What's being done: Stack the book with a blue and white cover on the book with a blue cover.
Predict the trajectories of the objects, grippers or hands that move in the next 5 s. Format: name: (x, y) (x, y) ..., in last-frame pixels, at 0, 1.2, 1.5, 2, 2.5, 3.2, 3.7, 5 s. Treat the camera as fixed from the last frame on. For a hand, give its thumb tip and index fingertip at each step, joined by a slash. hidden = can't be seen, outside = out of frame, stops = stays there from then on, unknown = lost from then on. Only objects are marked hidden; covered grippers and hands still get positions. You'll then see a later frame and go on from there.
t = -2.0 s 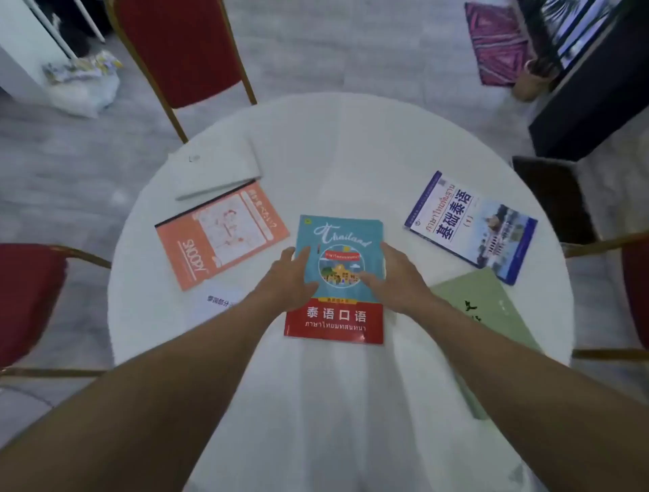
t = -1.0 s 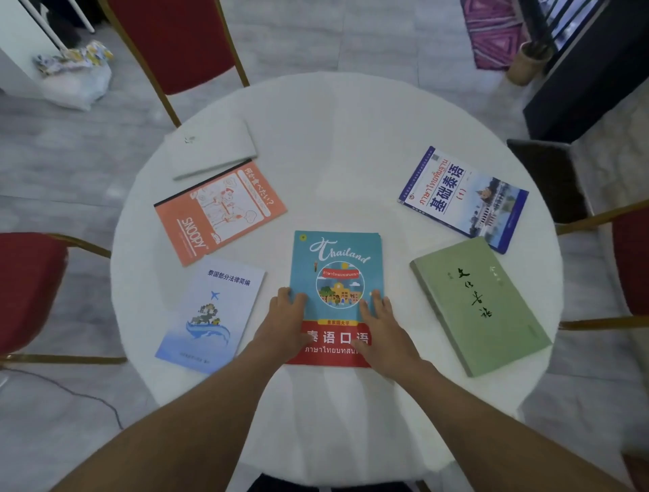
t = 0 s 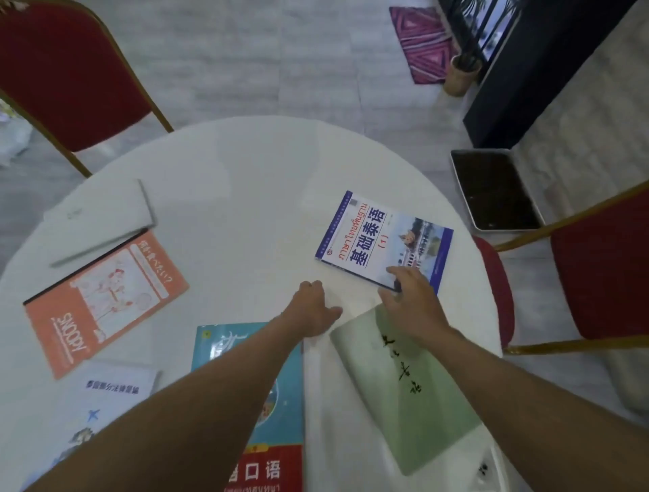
blue and white Thai textbook: (385, 243) (374, 223) (340, 253) (270, 377) (252, 404) (248, 409) (250, 410) (255, 421)
left hand: (342, 306)/(319, 287) (353, 217)/(349, 200) (302, 239)/(307, 220) (223, 370)/(237, 338) (207, 397)/(200, 369) (199, 397)/(193, 387) (201, 402)/(194, 388) (108, 317)/(104, 298)
right hand: (381, 288)/(386, 269) (393, 222)/(412, 226) (362, 259)/(374, 252) (295, 395)/(306, 358) (276, 422)/(300, 381) (274, 426)/(305, 373) (274, 425)/(304, 369) (164, 325)/(195, 291)

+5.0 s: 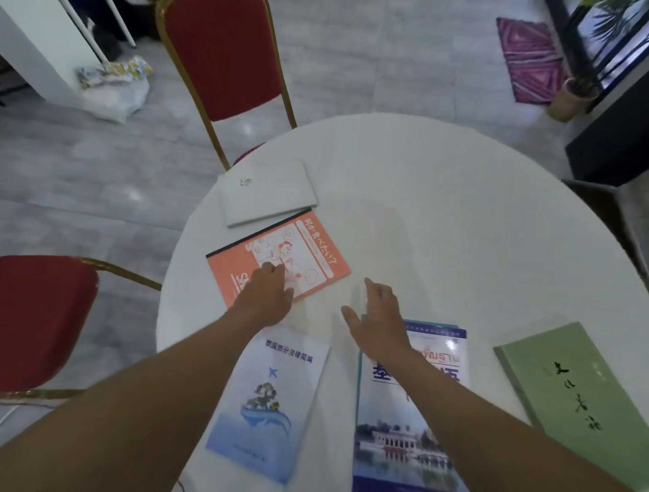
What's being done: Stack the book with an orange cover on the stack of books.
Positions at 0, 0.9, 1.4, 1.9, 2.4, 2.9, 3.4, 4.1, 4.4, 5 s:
orange Snoopy book: (279, 261) (278, 264) (313, 245) (390, 352) (402, 391) (400, 395) stops
left hand: (291, 285)/(281, 267) (255, 240)/(245, 230) (266, 230)/(274, 213) (353, 356)/(347, 332) (370, 401)/(358, 370) (367, 404)/(357, 382) (367, 407)/(358, 386) (366, 408)/(357, 382) (367, 408)/(357, 382) (370, 413)/(361, 380)
right hand: (344, 304)/(367, 277) (291, 305)/(322, 267) (326, 270)/(339, 254) (432, 374)/(436, 334) (449, 414)/(458, 383) (449, 422)/(455, 387) (436, 415)/(454, 384) (437, 415)/(453, 383) (438, 418)/(453, 384) (444, 423)/(453, 388)

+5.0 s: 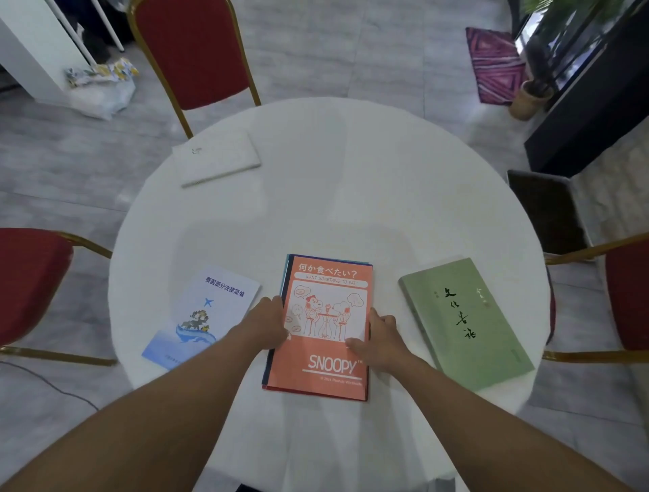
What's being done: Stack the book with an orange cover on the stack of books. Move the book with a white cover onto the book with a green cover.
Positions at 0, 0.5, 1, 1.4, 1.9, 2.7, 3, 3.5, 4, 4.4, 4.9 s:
white book: (216, 157) (216, 157) (216, 157) (216, 157) (216, 157) (219, 164) (233, 178) (233, 184) (238, 219) (237, 217) (258, 201)
left hand: (287, 329)/(284, 306) (287, 330)/(281, 321) (286, 326)/(281, 313) (260, 306)/(252, 289) (231, 250)/(223, 234) (235, 179)/(229, 164) (238, 193)/(234, 183) (241, 206)/(243, 187) (232, 222)/(224, 211) (232, 220)/(201, 216) (227, 202)/(223, 189)
right hand: (348, 335)/(361, 311) (349, 337)/(361, 313) (344, 328)/(364, 305) (324, 308)/(354, 276) (278, 260)/(301, 239) (268, 239)/(292, 224) (268, 238)/(292, 223) (262, 233)/(288, 218) (261, 229)/(292, 214) (254, 224)/(269, 217) (265, 226)/(282, 223)

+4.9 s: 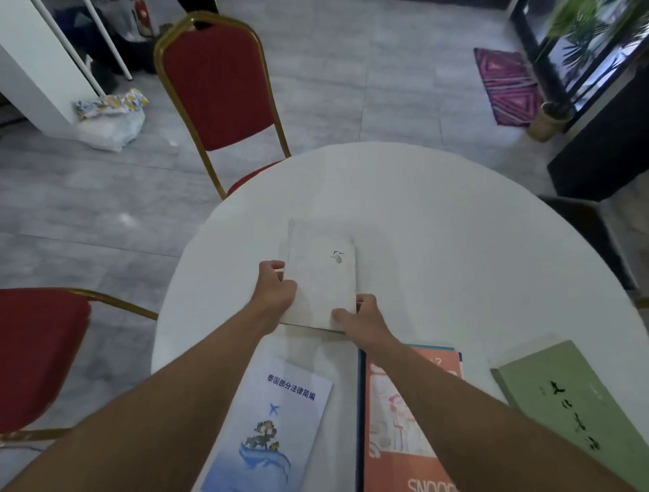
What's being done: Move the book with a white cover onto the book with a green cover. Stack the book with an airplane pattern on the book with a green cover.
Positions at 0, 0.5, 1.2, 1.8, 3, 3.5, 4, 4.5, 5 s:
white book: (319, 276) (438, 327) (546, 402) (512, 393) (529, 386) stops
green book: (573, 416) (573, 416) (573, 416) (520, 407) (494, 388) stops
light blue airplane book: (267, 431) (267, 431) (267, 431) (267, 431) (267, 431) (272, 440) (287, 415) (419, 384) (528, 407)
left hand: (291, 285)/(283, 267) (417, 339)/(410, 321) (561, 443)/(511, 397) (515, 412)/(480, 374) (305, 413)/(278, 387) (291, 416)/(238, 385) (255, 383)/(237, 357) (394, 372)/(375, 352) (508, 397)/(486, 365)
right hand: (336, 312)/(351, 302) (472, 364)/(477, 340) (597, 420)/(611, 413) (569, 426)/(581, 423) (359, 408)/(367, 360) (346, 415)/(355, 365) (346, 403)/(355, 364) (461, 393)/(453, 363) (566, 422)/(560, 394)

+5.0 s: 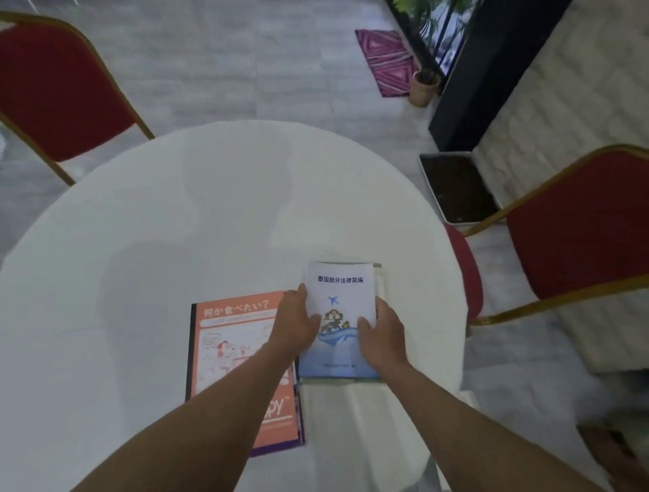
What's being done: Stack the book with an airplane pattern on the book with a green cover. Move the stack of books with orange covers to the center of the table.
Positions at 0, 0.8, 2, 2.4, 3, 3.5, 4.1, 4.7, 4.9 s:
orange Snoopy book: (243, 368) (243, 368) (243, 368) (243, 368) (247, 371) (208, 321) (215, 320) (222, 321) (224, 322)
light blue airplane book: (340, 320) (345, 318) (368, 323) stops
left hand: (317, 315)/(305, 295) (320, 310)/(306, 291) (318, 318)/(309, 290) (229, 340)/(204, 328) (213, 363)/(203, 360) (164, 318)/(154, 304) (174, 334)/(158, 305) (170, 341)/(169, 311) (173, 340)/(170, 310)
right hand: (364, 322)/(365, 302) (372, 315)/(384, 303) (369, 311)/(388, 292) (276, 334)/(296, 316) (270, 360)/(284, 344) (234, 306)/(254, 275) (261, 317)/(262, 298) (269, 326)/(268, 307) (270, 329)/(269, 310)

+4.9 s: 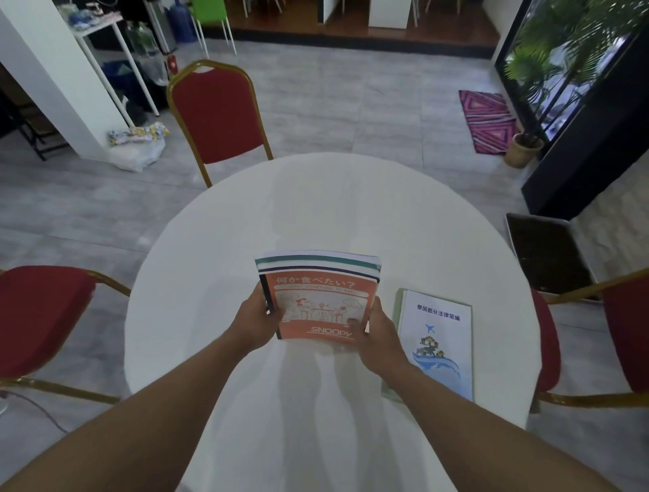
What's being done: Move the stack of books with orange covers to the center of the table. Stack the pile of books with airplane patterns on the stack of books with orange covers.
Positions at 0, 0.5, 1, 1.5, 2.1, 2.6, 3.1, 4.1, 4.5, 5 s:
orange Snoopy book: (320, 301) (322, 301) (321, 303) (321, 305) (322, 294) (328, 266) (331, 261) stops
green book: (422, 403) (422, 403) (422, 403) (422, 403) (422, 403) (422, 403) (422, 403) (422, 403) (421, 404) (387, 351)
light blue airplane book: (433, 346) (433, 346) (433, 346) (433, 346) (433, 346) (433, 346) (433, 346) (433, 346) (432, 349) (398, 301)
left hand: (280, 305)/(282, 282) (280, 307)/(284, 284) (278, 309)/(282, 286) (277, 311)/(283, 288) (289, 285)/(290, 274) (299, 256)/(301, 256) (307, 256)/(298, 252) (402, 327)/(386, 329) (408, 335)/(392, 331) (377, 287)/(369, 281)
right hand: (352, 320)/(355, 304) (354, 318)/(358, 304) (354, 319)/(358, 307) (354, 320)/(358, 309) (353, 302)/(354, 287) (356, 265)/(353, 261) (356, 262)/(367, 262) (445, 326)/(470, 324) (449, 341)/(468, 352) (416, 298)/(430, 307)

